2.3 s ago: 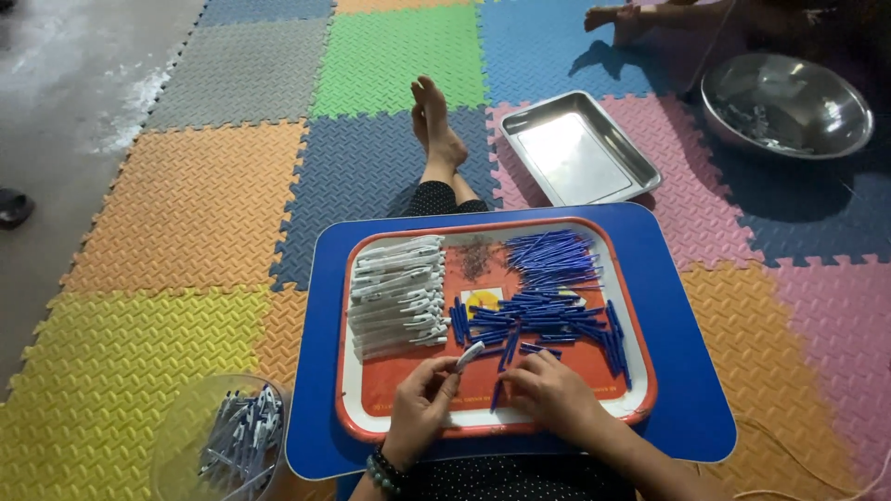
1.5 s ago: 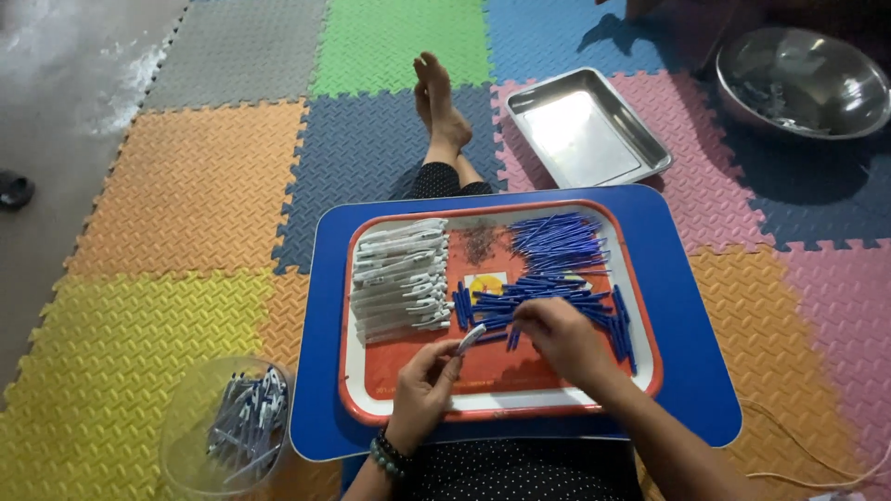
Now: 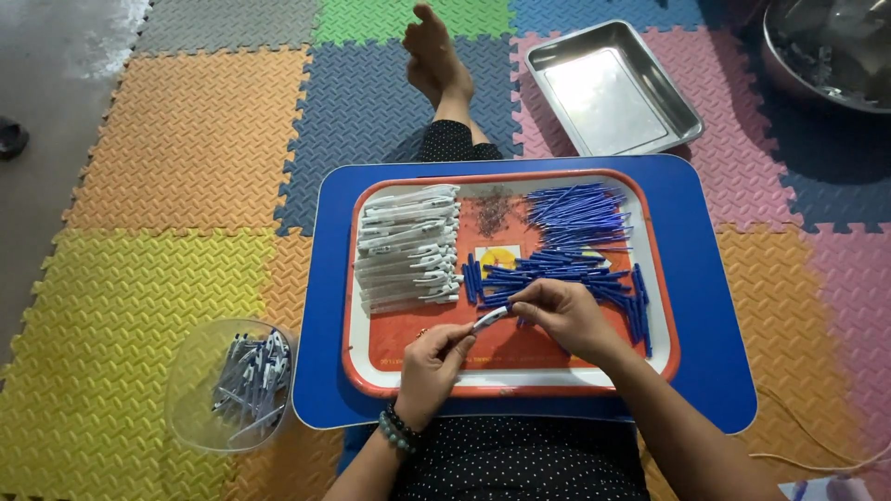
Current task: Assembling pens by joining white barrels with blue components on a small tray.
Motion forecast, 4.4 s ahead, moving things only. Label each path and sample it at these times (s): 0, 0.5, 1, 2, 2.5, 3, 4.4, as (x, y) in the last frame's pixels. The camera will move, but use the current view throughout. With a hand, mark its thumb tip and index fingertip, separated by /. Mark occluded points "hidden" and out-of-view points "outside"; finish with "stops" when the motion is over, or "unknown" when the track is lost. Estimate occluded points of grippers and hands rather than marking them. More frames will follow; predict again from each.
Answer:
left hand: (472, 342)/(473, 327) (471, 344)/(473, 330) (466, 332)/(471, 312) (248, 341)/(229, 324) (428, 316)/(429, 299) (432, 315)/(434, 303) (432, 324)/(436, 303)
right hand: (514, 312)/(512, 307) (511, 314)/(507, 309) (532, 265)/(529, 256) (523, 348)/(520, 337) (521, 354)/(517, 341) (515, 366)/(516, 345) (523, 360)/(512, 340)

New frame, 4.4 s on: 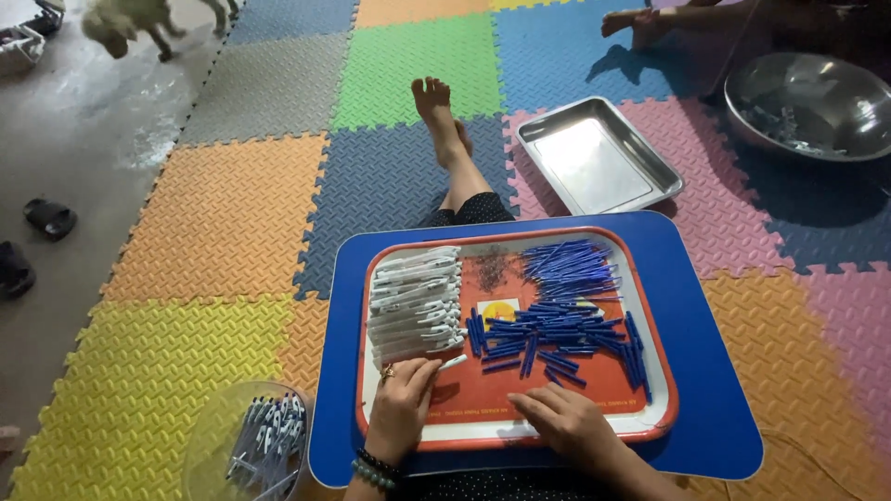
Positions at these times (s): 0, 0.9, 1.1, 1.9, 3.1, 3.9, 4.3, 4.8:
white pen barrel: (447, 365) (470, 367) (472, 370) (476, 381) (446, 374) (453, 361) (455, 362) (457, 371)
left hand: (434, 380)/(437, 359) (459, 387)/(465, 373) (461, 387)/(465, 373) (462, 397)/(467, 381) (445, 386)/(446, 365) stops
right hand: (525, 414)/(512, 394) (500, 367)/(496, 359) (496, 369)/(491, 358) (496, 379)/(500, 372) (570, 308)/(567, 302) (553, 328)/(544, 322) (543, 337)/(532, 329) (547, 336)/(534, 330)

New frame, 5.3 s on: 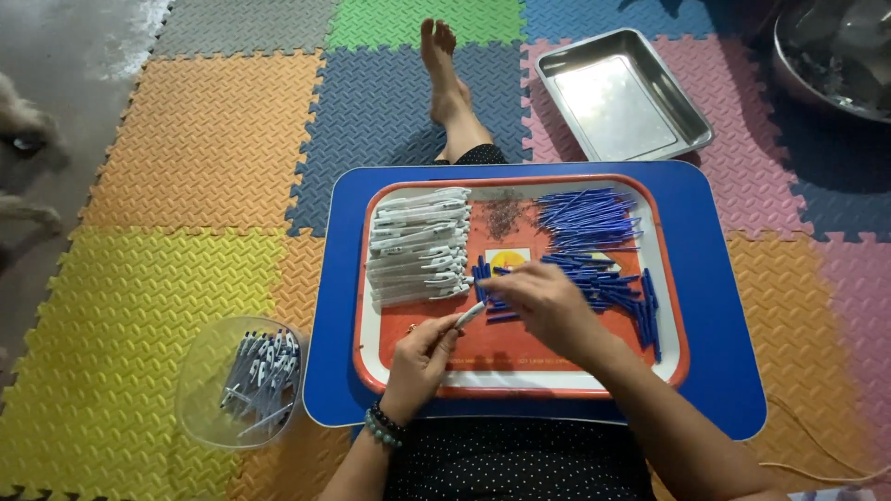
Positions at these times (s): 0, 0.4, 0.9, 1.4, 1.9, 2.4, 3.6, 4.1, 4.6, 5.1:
blue pen component: hidden (502, 319) (478, 300) (492, 290) (499, 299) (503, 298) hidden hidden hidden hidden
left hand: (455, 335)/(460, 313) (443, 324)/(451, 309) (450, 327)/(457, 313) (456, 327)/(464, 313) (458, 332)/(465, 319) (462, 334)/(468, 323) (471, 338)/(474, 326) (442, 331)/(446, 317) (263, 335)/(253, 319) (410, 302)/(412, 287)
right hand: (503, 287)/(489, 277) (512, 314)/(511, 307) (489, 301)/(482, 294) (505, 288)/(502, 282) (514, 291)/(508, 286) (518, 294)/(512, 292) (509, 307)/(507, 317) (526, 288)/(518, 286) (523, 228)/(513, 220) (504, 230)/(505, 225)

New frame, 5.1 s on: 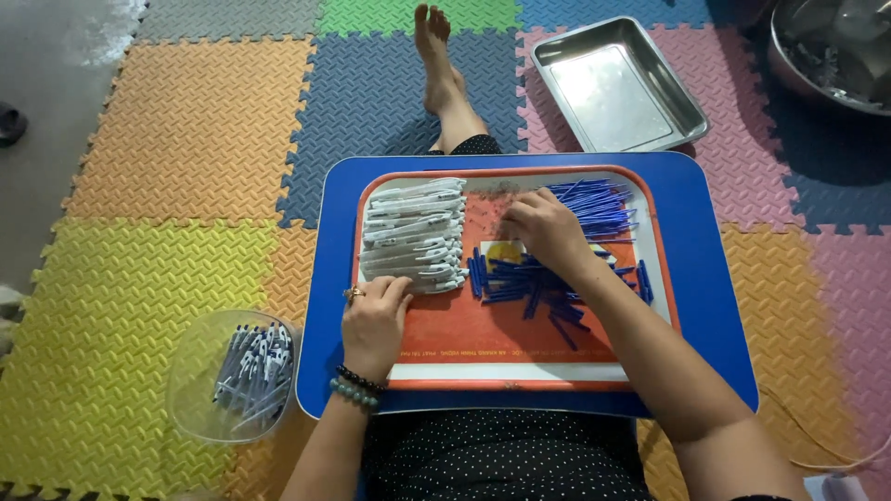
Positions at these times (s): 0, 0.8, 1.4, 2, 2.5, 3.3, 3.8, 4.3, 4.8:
white pen barrel: hidden (481, 281) (482, 295) (468, 299) (473, 306) (483, 317) (470, 305) (474, 308) (482, 310)
left hand: (409, 296)/(411, 281) (462, 320)/(471, 300) (464, 323)/(476, 305) (461, 329)/(468, 307) (465, 334)/(470, 306) (471, 344)/(480, 318) (466, 337)/(471, 310) (469, 338)/(474, 313) (470, 337)/(477, 315)
right hand: (503, 224)/(504, 219) (501, 256)/(495, 248) (506, 281)/(494, 276) (576, 209)/(572, 206) (545, 271)/(542, 263) (501, 317)/(482, 294) (578, 317)/(578, 290) (550, 305)/(550, 294) (521, 305)/(515, 294)

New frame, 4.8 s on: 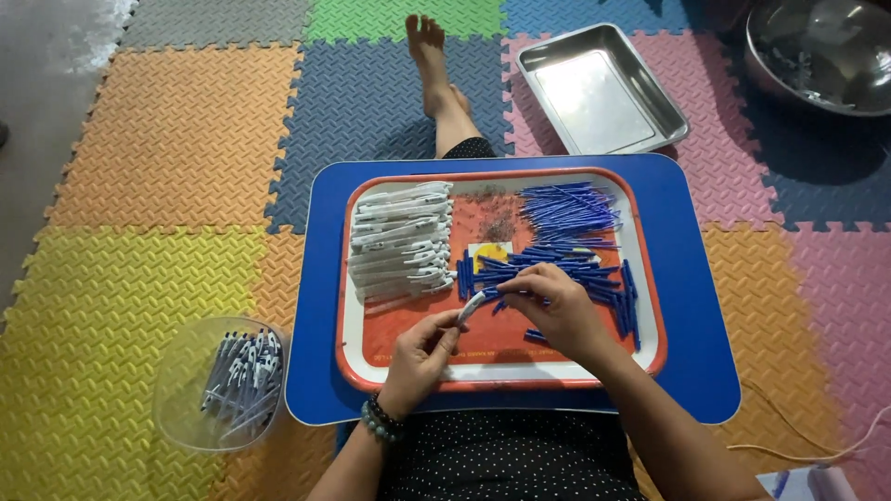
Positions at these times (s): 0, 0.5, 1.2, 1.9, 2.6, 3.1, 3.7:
left hand: (457, 334)/(463, 312) (461, 333)/(469, 316) (463, 333)/(468, 322) (462, 330)/(469, 319) (462, 336)/(469, 319) (457, 339)/(462, 319) (231, 345)/(217, 335)
right hand: (508, 301)/(501, 290) (518, 287)/(515, 273) (506, 296)/(499, 297) (514, 287)/(505, 282) (503, 244)/(503, 236) (508, 248)/(505, 239) (537, 294)/(531, 283)

